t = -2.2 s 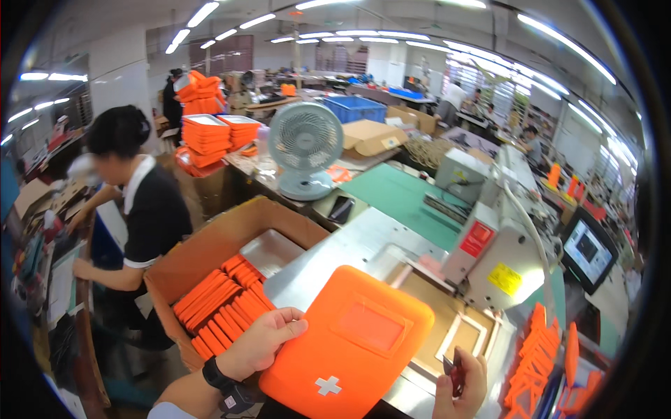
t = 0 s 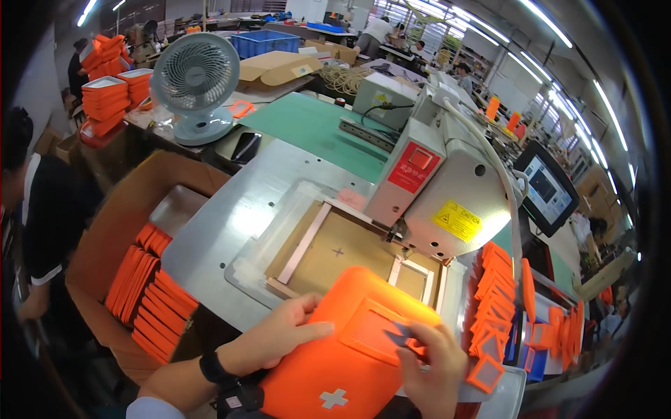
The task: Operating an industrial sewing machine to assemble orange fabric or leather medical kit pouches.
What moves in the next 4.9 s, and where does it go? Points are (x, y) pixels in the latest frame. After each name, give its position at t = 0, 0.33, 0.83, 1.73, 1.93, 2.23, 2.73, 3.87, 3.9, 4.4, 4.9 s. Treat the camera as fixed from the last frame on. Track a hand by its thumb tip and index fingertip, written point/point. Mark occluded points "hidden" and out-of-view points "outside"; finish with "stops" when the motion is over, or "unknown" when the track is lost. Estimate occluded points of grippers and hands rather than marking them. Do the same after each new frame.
orange pouch shell with white cross: (346, 351) (265, 291) (318, 312) (316, 309) (321, 311) (317, 309) (316, 309) (312, 309) (316, 311) stops
thread snips: (409, 341) (440, 347) (379, 358) (313, 351) (316, 353) stops
left hand: (332, 326)/(339, 308) (183, 308)/(200, 279) (297, 416)/(307, 408) (302, 331)/(294, 323) (315, 339)/(299, 326) (322, 341)/(296, 327) (330, 342)/(299, 327) (328, 345)/(291, 332) stops
right hand: (402, 348)/(413, 325) (426, 352)/(441, 330) (378, 365)/(386, 345) (322, 359)/(329, 356) (328, 362)/(332, 357) (328, 362)/(327, 354) (322, 361)/(324, 345) (321, 360)/(319, 347) (322, 360)/(320, 348) (317, 356)/(344, 351) (316, 355)/(339, 353)

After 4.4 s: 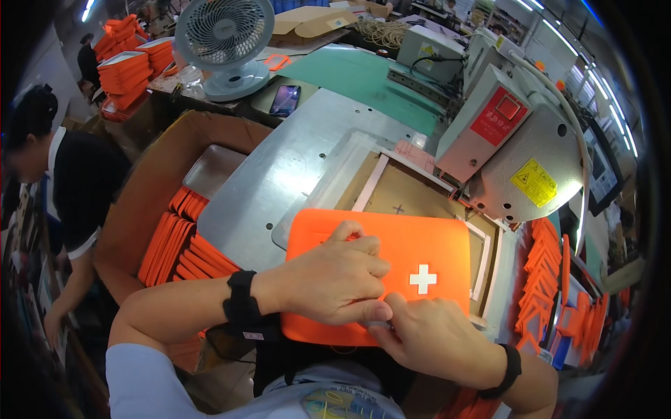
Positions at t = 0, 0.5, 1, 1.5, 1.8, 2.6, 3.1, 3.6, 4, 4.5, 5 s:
thread snips: (377, 324) (375, 323) (373, 323) (365, 322) (361, 321) (362, 320) (359, 322) stops
left hand: (391, 318)/(349, 300) (392, 315)/(349, 301) (389, 312)/(347, 301) (390, 319)/(353, 301) (350, 306)/(346, 308) (348, 304)/(346, 306) (353, 305)/(346, 304) (336, 300)/(346, 304) (343, 301)/(342, 307) (347, 303)/(342, 304) (333, 301)/(337, 309)
right hand: (373, 328)/(402, 323) (372, 328)/(396, 325) (373, 333)/(389, 321) (370, 332)/(387, 325) (363, 328)/(390, 329) (364, 329)/(393, 327) (363, 331)/(390, 330) (365, 325)/(392, 329) (357, 334)/(389, 330) (367, 328)/(390, 334) (358, 337)/(393, 335)

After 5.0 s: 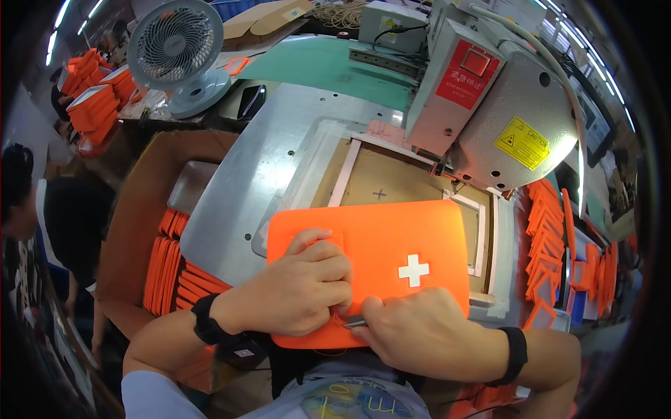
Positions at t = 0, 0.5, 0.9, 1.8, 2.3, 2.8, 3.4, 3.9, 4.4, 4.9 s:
orange pouch shell with white cross: (367, 272) (369, 271) (369, 273) (366, 275) (381, 294) (474, 304) (619, 270) (578, 238) hidden hidden
thread snips: (355, 323) (348, 321) (347, 320) (412, 328) (445, 330) hidden hidden hidden hidden hidden
left hand: (326, 303)/(331, 311) (335, 304)/(330, 308) (335, 300)/(328, 306) (289, 317)/(274, 281) (246, 323)/(247, 271) (247, 338)/(247, 291) (366, 300)/(374, 273) (342, 300)/(331, 275) (354, 300)/(351, 286) (359, 300)/(365, 279)
right hand: (358, 335)/(394, 329) (349, 334)/(387, 330) (358, 330)/(384, 327) (344, 341)/(360, 330) (435, 327)/(443, 309) (482, 376)/(484, 324) (604, 299)/(598, 300) (562, 257)/(561, 253) (601, 116)/(593, 117) (539, 54)/(513, 37)

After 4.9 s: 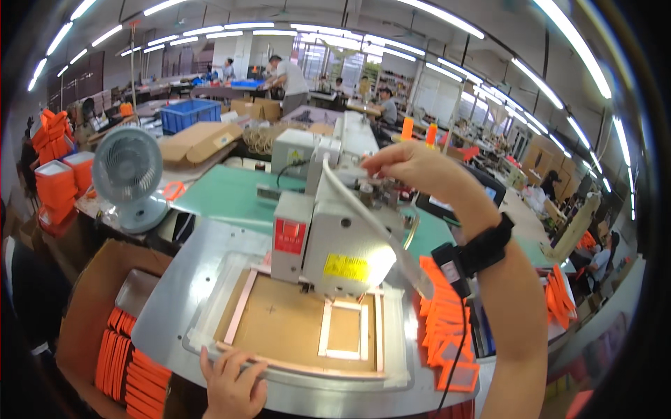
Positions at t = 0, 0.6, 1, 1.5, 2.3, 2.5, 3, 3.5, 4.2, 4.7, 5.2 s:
orange-edged clear window piece: (458, 376) (458, 376) (458, 376) (454, 372) (376, 348) (353, 328) (341, 333) stops
left hand: (260, 382)/(262, 368) (310, 342)/(320, 312) (280, 294)/(276, 293) (269, 322)/(276, 309) (298, 344)/(312, 330) (304, 348)/(321, 332) (313, 363)/(330, 333) (327, 357)/(325, 337) (308, 354)/(331, 332) (308, 362)/(331, 351) (313, 358)/(324, 343)
right hand: (385, 173)/(364, 166) (479, 352)/(480, 336) (483, 382)/(495, 364) (449, 387)/(468, 357) (387, 333)/(396, 334) (357, 308)/(359, 304) (348, 327)/(351, 309) (363, 321)/(359, 310) (360, 347)/(367, 322) (358, 360)/(364, 331) (363, 340)/(362, 324)

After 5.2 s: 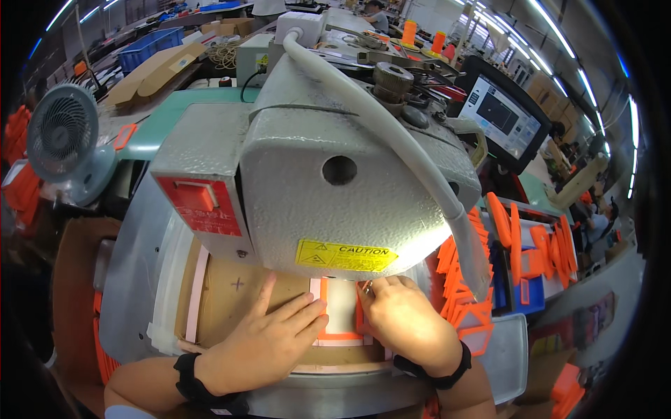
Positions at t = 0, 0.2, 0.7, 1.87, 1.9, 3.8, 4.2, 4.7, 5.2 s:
silver-lined orange pouch shell: (506, 356) (506, 356) (506, 356) (505, 358) (504, 359) (292, 295) (294, 299) (299, 295) (300, 296)
left hand: (304, 342)/(318, 320) (300, 341)/(319, 321) (284, 334)/(305, 315) (296, 337)/(312, 329) (295, 338)/(311, 330) (215, 345)/(226, 338) (219, 348)/(227, 338) (279, 324)/(293, 288) (281, 323)/(305, 280)
right hand: (367, 307)/(366, 284) (360, 318)/(363, 287) (483, 363)/(501, 334) (495, 393)/(498, 394) (503, 391)/(506, 391) (381, 356)/(369, 350) (382, 358)/(368, 350) (389, 359)/(368, 347) (376, 359)/(373, 352)

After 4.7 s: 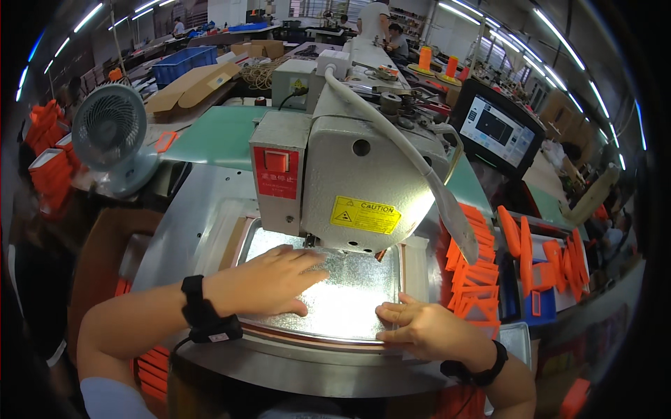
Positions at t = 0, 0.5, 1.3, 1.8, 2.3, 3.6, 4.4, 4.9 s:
silver-lined orange pouch shell: (323, 285) (327, 286) (338, 284) (336, 285) (320, 286) (320, 288) (318, 288) (314, 288)
left hand: (304, 308)/(319, 275) (305, 309)/(330, 271) (311, 349)/(328, 292) (329, 352)/(335, 304) (342, 347)/(354, 299) (333, 343)/(349, 304) stops
right hand: (400, 348)/(381, 336) (388, 346)/(386, 340) (400, 286)/(397, 250) (390, 322)/(397, 289) (400, 326)/(399, 259) (398, 326)/(397, 255) (396, 329)/(397, 261) (397, 330)/(398, 255)

